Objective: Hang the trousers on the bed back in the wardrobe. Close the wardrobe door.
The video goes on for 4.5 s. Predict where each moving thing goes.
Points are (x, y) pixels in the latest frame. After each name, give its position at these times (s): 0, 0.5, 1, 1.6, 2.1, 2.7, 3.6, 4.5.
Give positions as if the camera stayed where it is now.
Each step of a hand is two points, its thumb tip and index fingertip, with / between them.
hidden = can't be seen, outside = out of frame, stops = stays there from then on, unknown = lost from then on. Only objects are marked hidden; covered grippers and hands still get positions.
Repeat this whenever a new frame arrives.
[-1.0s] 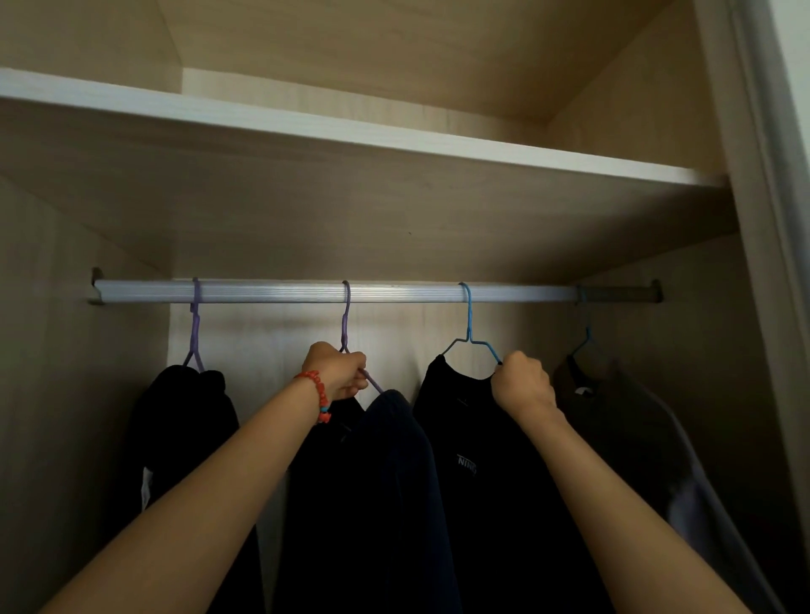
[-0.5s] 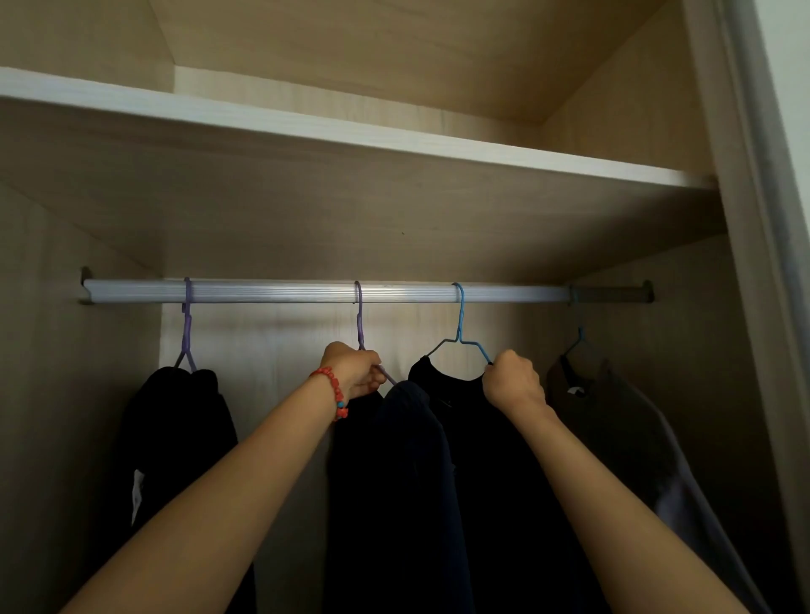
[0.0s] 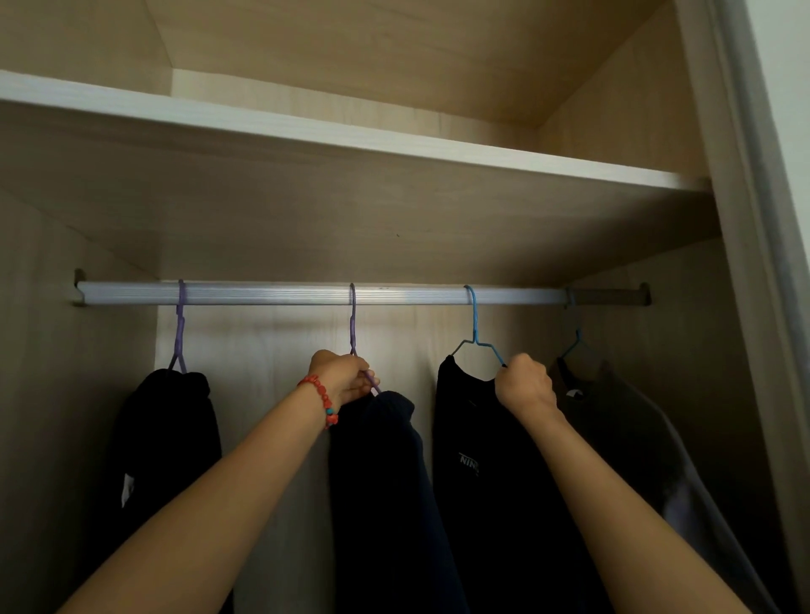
navy garment on purple hanger: (390, 500) (352, 504) (356, 510) (405, 515) (399, 526) (406, 578) hidden hidden
black printed T-shirt on blue hanger: (509, 487) (522, 489) (526, 495) (534, 527) (534, 527) (534, 527) hidden hidden
white sliding wardrobe door: (785, 152) (785, 152) (785, 152) (785, 152) outside outside hidden hidden
left hand: (367, 369)/(370, 369) (352, 368)/(353, 363) (354, 367)/(359, 369) (395, 356)/(367, 346) (423, 393)/(416, 389) (401, 427)/(388, 391) unknown
right hand: (510, 375)/(505, 378) (518, 375)/(517, 378) (514, 371)/(521, 383) (615, 316)/(601, 300) (778, 351)/outside (738, 362)/(802, 309) (270, 403)/(352, 324) outside

